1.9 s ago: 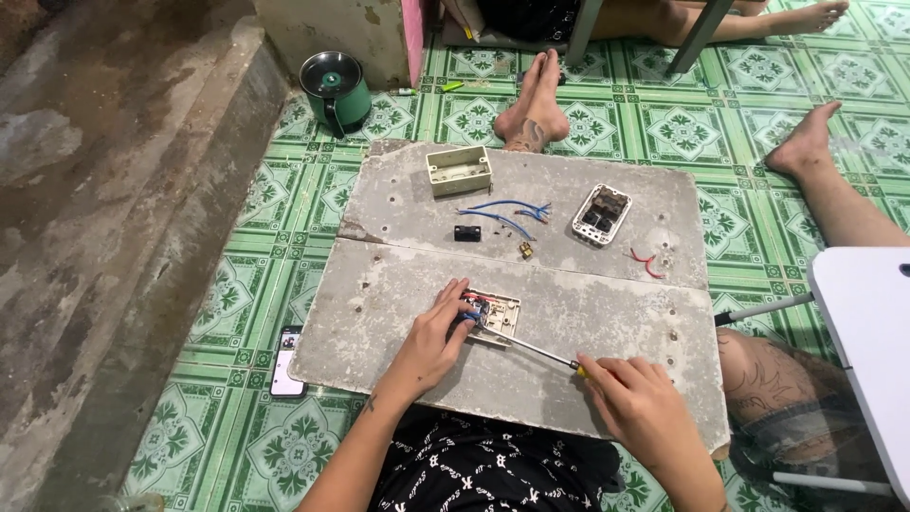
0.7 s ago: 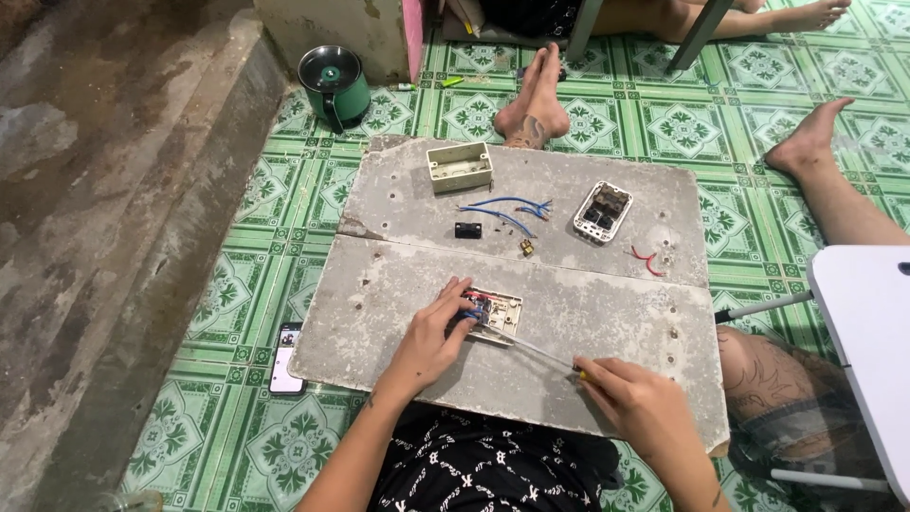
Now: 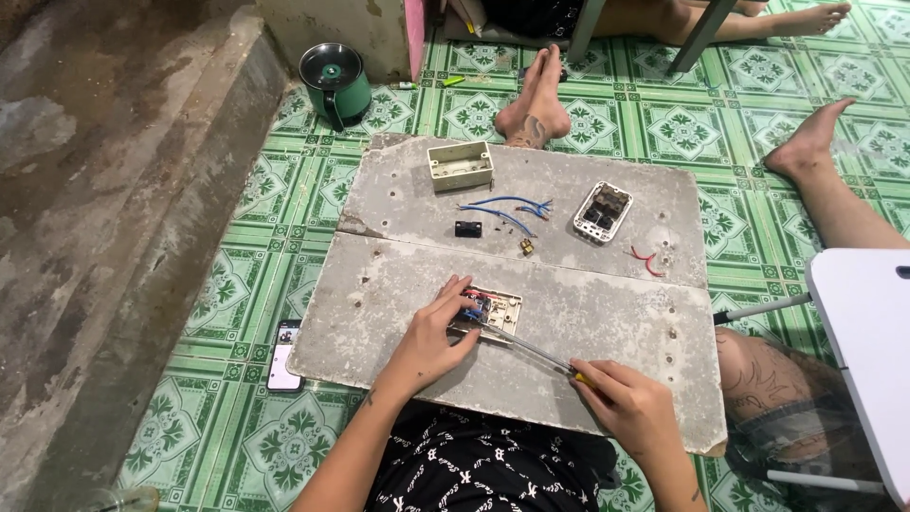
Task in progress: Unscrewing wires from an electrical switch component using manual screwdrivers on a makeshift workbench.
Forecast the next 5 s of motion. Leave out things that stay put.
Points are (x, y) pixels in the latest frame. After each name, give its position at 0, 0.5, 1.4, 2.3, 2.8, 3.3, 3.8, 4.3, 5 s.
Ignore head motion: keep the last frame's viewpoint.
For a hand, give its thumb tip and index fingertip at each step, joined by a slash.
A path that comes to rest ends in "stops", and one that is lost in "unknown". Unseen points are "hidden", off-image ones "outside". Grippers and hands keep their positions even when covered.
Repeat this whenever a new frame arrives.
left hand: (477, 332)/(478, 315) (476, 325)/(477, 317) (470, 320)/(475, 319) (471, 316)/(475, 278) (466, 316)/(471, 277) (461, 310)/(468, 309) (472, 326)/(476, 305) (473, 325)/(475, 306) (472, 326)/(475, 313)
right hand: (575, 383)/(572, 364) (573, 385)/(570, 363) (581, 387)/(580, 372) (574, 378)/(577, 357) (583, 389)/(563, 352) (603, 395)/(562, 348) (570, 380)/(555, 351) (574, 366)/(555, 354) (592, 372)/(555, 354)

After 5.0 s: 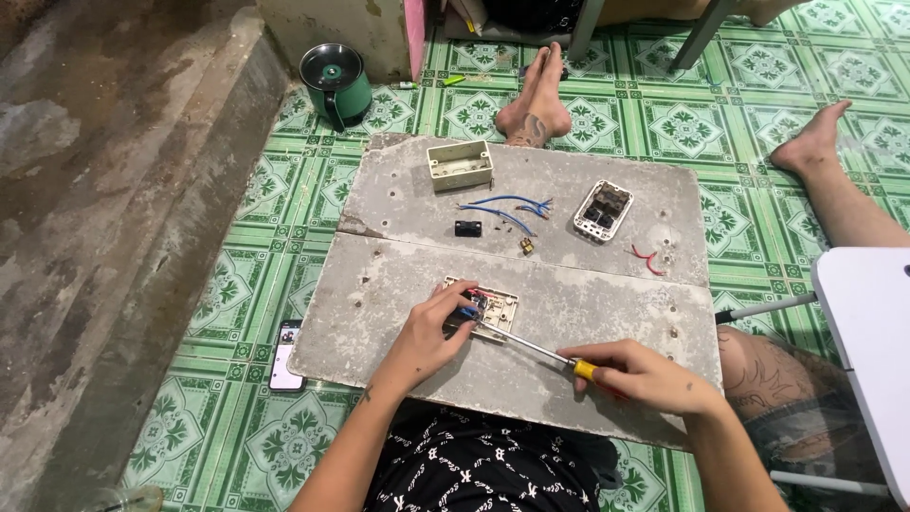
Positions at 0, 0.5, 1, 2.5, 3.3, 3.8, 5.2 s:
yellow and red handled screwdriver: (566, 361) (565, 365) (556, 382) (569, 344) stops
left hand: (473, 325)/(476, 313) (471, 328)/(480, 288) (473, 326)/(479, 294) (485, 334)/(475, 300) (485, 335)/(478, 302) stops
right hand: (593, 371)/(556, 353) (583, 385)/(555, 354) (571, 413)/(564, 368) (644, 381)/(690, 348) (646, 376)/(690, 349) (644, 377)/(676, 349) (649, 369)/(685, 347)

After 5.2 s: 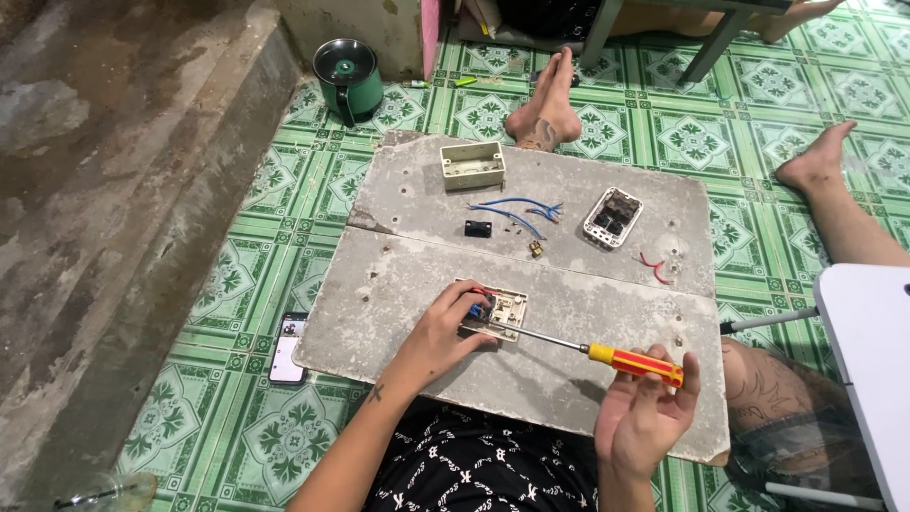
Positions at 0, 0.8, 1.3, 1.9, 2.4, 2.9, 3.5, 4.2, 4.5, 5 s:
yellow and red handled screwdriver: (582, 347) (582, 346) (619, 346) (594, 322) (585, 319) stops
left hand: (495, 340)/(487, 307) (495, 344)/(487, 307) (495, 343)/(488, 308) (479, 324)/(483, 313) (475, 315)/(479, 289) (472, 307)/(467, 309) stops
right hand: (654, 376)/(691, 355) (653, 375)/(690, 352) (693, 365)/(722, 345) (634, 362)/(638, 345) (507, 333)/(506, 320) (489, 328)/(494, 323) stops

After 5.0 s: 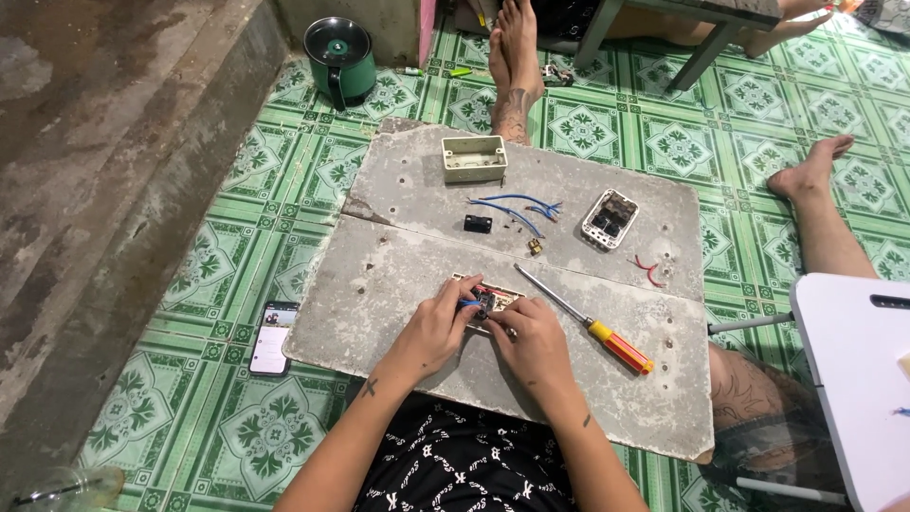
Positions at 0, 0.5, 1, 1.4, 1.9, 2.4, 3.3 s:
yellow and red handled screwdriver: (584, 320) (584, 320) (584, 320) (584, 320) (584, 320) (582, 328) (570, 374)
cream switch plate with red and blue wires: (486, 306) (488, 307) (488, 307) (489, 308) (487, 317) (481, 336) (478, 338)
right hand: (490, 325)/(491, 321) (490, 328)/(489, 321) (492, 332)/(492, 324) (525, 280)/(527, 271) (544, 271)/(549, 263) (604, 364)/(609, 342) (602, 406)/(598, 381)

